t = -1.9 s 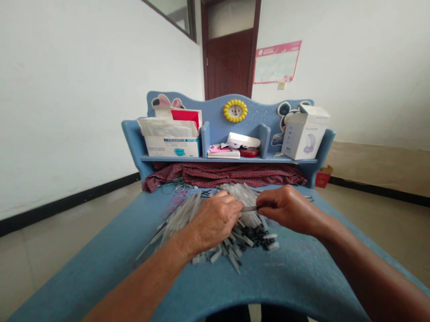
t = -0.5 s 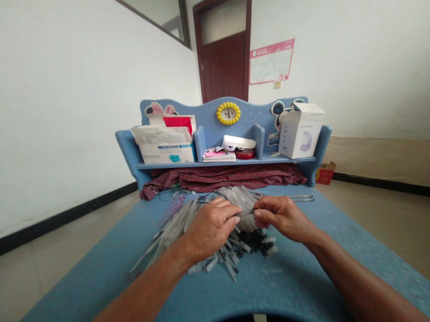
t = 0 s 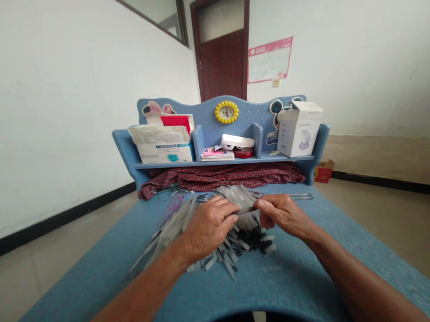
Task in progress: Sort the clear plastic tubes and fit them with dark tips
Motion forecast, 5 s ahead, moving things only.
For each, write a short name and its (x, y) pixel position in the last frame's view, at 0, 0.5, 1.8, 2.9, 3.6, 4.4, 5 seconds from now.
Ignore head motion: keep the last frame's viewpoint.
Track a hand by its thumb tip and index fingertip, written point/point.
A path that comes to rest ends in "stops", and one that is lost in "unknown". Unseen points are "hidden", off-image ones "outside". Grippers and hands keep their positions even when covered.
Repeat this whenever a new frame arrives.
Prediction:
clear plastic pen tube: (243, 211) (245, 212) (213, 194) (217, 205) (220, 201) hidden (290, 200)
left hand: (237, 217)/(241, 215) (237, 217)/(241, 216) (222, 191)/(219, 190) (222, 194)/(217, 193) (227, 201)/(225, 202) (240, 204)/(228, 220) (244, 215)/(238, 230)
right hand: (254, 207)/(256, 218) (251, 212)/(256, 221) (274, 233)/(274, 236) (244, 223)/(249, 223) (246, 221)/(251, 222) (251, 226)/(239, 224) (303, 199)/(299, 203)

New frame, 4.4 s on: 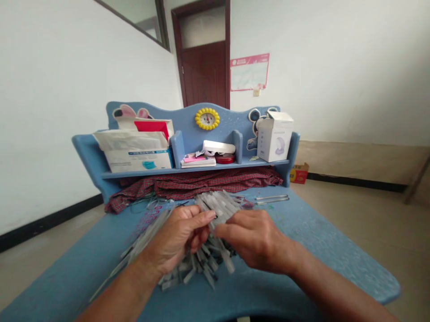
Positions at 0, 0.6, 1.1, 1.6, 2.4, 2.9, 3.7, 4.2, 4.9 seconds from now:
clear plastic pen tube: hidden (267, 205) (264, 207) (261, 216) stops
clear plastic pen tube: hidden hidden hidden hidden hidden (225, 230) (205, 218) (204, 206) (205, 207)
thin dark pen refill: hidden hidden hidden hidden hidden hidden (215, 234) (237, 196) (226, 198)
left hand: (219, 213)/(208, 230) (223, 224)/(218, 240) (218, 220)/(211, 235) (215, 218)/(209, 233) (214, 217)/(212, 230) (219, 234)/(228, 231) (199, 210)/(204, 205) (200, 210)/(204, 205) (202, 214)/(208, 209)
right hand: (229, 234)/(217, 233) (281, 202)/(278, 206) (273, 207)/(270, 208) (237, 233)/(246, 240) (237, 229)/(247, 234) (226, 240)/(238, 245) (223, 239)/(223, 243) (260, 188)/(261, 187) (250, 189)/(250, 189)

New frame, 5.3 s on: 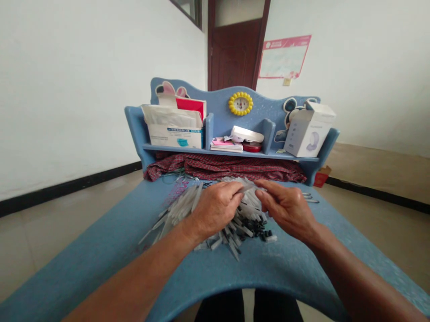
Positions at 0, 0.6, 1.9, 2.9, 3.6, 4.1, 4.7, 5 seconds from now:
clear plastic pen tube: (243, 190) (243, 191) (254, 208) (259, 218) (260, 221) stops
small dark pen tip: hidden (269, 236) (275, 222) (274, 215) (273, 218) stops
left hand: (242, 195)/(245, 194) (243, 194)/(247, 194) (253, 211)/(256, 211) (260, 225)/(260, 229) (258, 229)/(256, 237) (257, 235)/(255, 243) stops
right hand: (260, 193)/(254, 188) (277, 240)/(271, 240) (280, 227)/(279, 225) (276, 219)/(274, 216) (278, 222)/(270, 221) (276, 226)/(268, 223) (274, 224)/(271, 223) (273, 223)/(278, 236)

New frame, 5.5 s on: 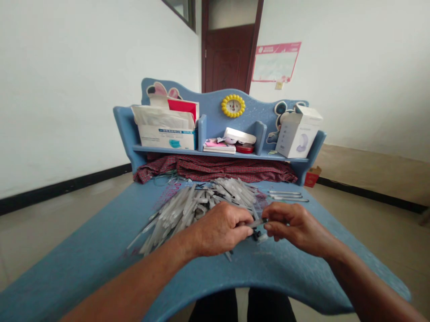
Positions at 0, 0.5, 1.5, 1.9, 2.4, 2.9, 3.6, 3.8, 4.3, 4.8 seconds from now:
clear plastic pen tube: (253, 224) (252, 225) (246, 204) (239, 196) (220, 181) (223, 185) (235, 194) (237, 198) (238, 202) (244, 207)
short clear pen cap: (263, 238) (263, 238) (263, 238) (263, 238) (263, 238) (264, 237) (256, 226) (252, 226) (256, 220) (265, 224)
left hand: (249, 233)/(247, 239) (250, 235)/(246, 241) (242, 212)/(242, 213) (237, 200)/(237, 200) (227, 181)/(223, 181) (230, 183)/(226, 183) (239, 190)/(236, 190) (239, 191)/(237, 191) (243, 201)/(240, 201) (250, 207)/(246, 207)
right hand: (263, 225)/(265, 228) (263, 222)/(268, 236) (256, 197)/(266, 217) (255, 189)/(260, 205) (254, 209)/(258, 217) (272, 242)/(264, 239) (255, 235)/(258, 234) (251, 234)/(255, 232) (257, 225)/(260, 231) (263, 229)/(266, 235)

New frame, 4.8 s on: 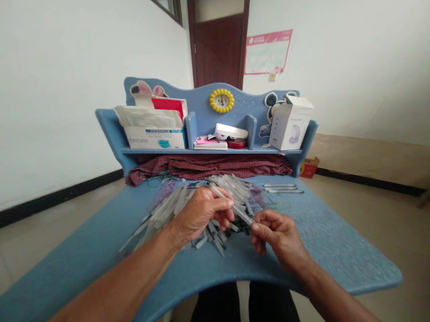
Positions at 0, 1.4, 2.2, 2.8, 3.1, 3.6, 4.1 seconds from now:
clear plastic pen tube: (232, 204) (234, 237) (277, 190) (272, 188) (270, 188) (271, 191) (277, 189)
short clear pen cap: (249, 221) (226, 276) hidden hidden hidden hidden hidden
left hand: (237, 204)/(234, 204) (249, 215)/(235, 230) (248, 225)/(240, 235) (250, 231)/(243, 241) (247, 224)/(240, 234) (236, 205)/(233, 214) (223, 189)/(220, 198)
right hand: (251, 224)/(256, 230) (244, 247)/(233, 241) (291, 190)/(280, 188) (279, 186)/(271, 186) (279, 186)/(270, 185) (279, 194)/(268, 190) (242, 214)/(244, 211)

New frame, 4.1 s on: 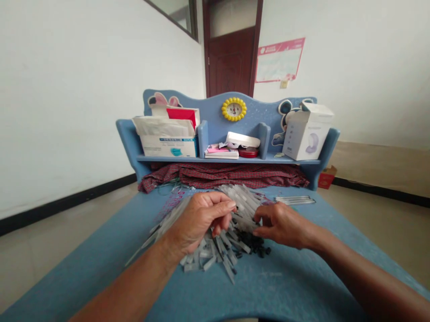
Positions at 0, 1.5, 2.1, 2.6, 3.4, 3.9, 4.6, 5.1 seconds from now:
clear plastic pen tube: hidden (235, 210) (210, 188) (202, 185) (199, 186) (200, 186) (206, 191) (227, 198)
thin dark pen refill: hidden hidden (243, 219) (244, 216) (246, 206) (245, 206) (244, 210) (239, 205)
left hand: (237, 205)/(234, 215) (241, 210)/(239, 214) (221, 189)/(220, 194) (211, 184)/(212, 190) (195, 180)/(196, 188) (195, 180)/(196, 187) (208, 186)/(207, 194) (220, 191)/(223, 198)
right hand: (256, 231)/(258, 228) (256, 225)/(261, 237) (255, 226)/(256, 226) (258, 224)/(260, 230) (265, 219)/(272, 231) (265, 218)/(272, 230) (262, 221)/(269, 231) (239, 207)/(251, 216)

